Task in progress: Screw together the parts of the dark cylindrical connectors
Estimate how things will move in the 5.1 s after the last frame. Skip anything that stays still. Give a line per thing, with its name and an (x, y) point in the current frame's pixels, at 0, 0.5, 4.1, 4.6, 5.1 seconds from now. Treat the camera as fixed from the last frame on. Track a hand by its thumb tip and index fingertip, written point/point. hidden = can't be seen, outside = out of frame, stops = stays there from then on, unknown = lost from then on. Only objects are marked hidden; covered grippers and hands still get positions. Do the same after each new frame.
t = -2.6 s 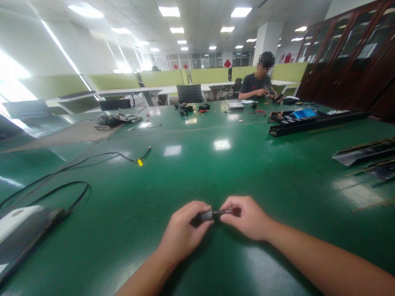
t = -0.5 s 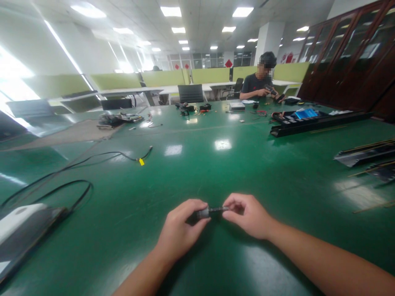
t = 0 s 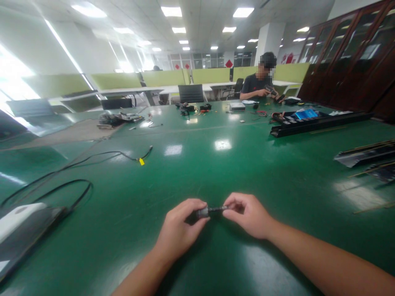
dark cylindrical connector: hidden hidden hidden (159, 213) (209, 208)
right hand: (224, 214)/(224, 212) (225, 213)/(224, 210) (225, 271)/(209, 244) (219, 246)/(214, 231) (222, 219)/(216, 203)

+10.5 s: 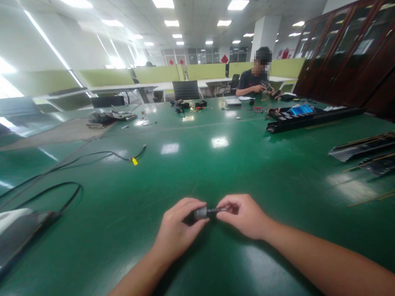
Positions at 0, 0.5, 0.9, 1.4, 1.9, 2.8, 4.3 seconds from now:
left hand: (206, 217)/(207, 207) (205, 216)/(206, 206) (205, 217)/(206, 207) (204, 216)/(204, 206) (203, 216)/(204, 205) (202, 216)/(203, 206) (199, 213)/(199, 205)

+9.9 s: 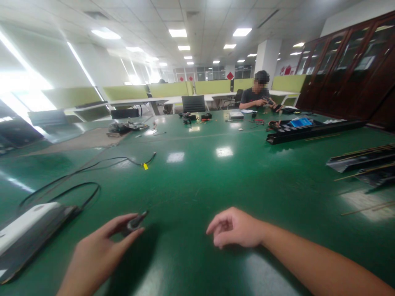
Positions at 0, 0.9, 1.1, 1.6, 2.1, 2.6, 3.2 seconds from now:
right hand: (215, 245)/(208, 234) (214, 224)/(214, 220) (213, 223)/(215, 224) (213, 221)/(213, 223) (214, 221)/(213, 221) (215, 220)/(214, 220) (216, 220)/(215, 218)

